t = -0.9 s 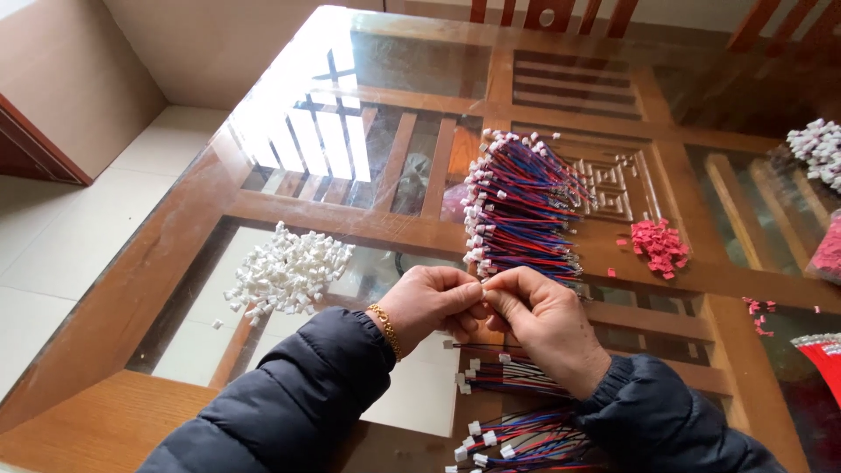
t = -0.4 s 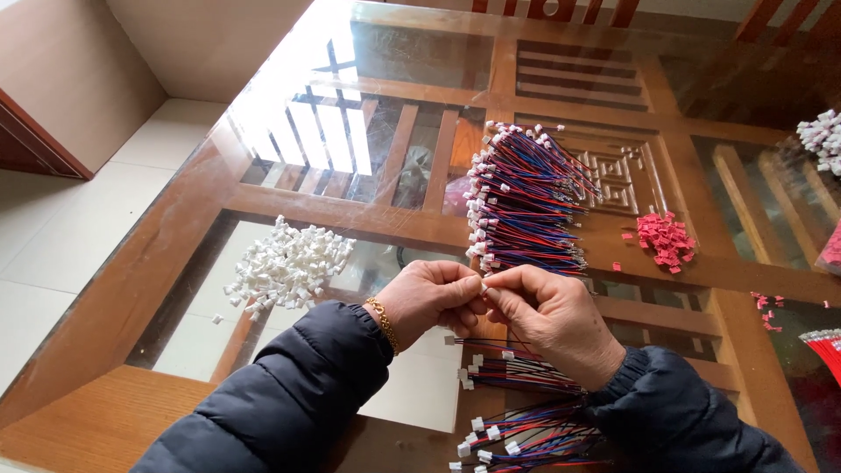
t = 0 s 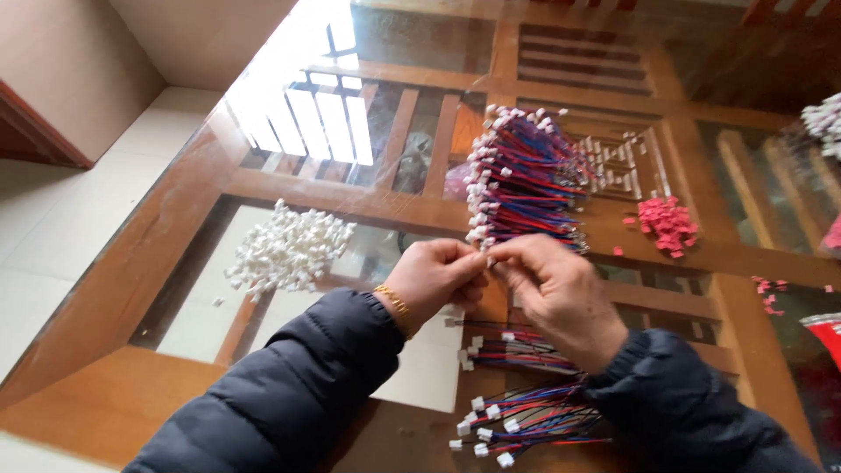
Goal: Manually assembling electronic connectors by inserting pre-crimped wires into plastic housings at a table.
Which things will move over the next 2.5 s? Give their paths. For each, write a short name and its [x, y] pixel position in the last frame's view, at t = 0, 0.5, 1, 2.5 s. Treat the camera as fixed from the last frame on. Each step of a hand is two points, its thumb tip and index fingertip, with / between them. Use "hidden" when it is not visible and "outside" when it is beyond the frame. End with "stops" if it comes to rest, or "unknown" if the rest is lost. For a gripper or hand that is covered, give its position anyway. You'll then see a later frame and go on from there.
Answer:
white connector with red and blue wires: [488, 261] [481, 270] [500, 275] [509, 270]
left hand: [487, 256]/[485, 264] [468, 247]/[474, 247] [476, 270]/[483, 260] [476, 259]/[481, 251]
right hand: [493, 262]/[486, 255] [484, 303]/[501, 305] [518, 294]/[529, 282] [548, 278]/[537, 268]

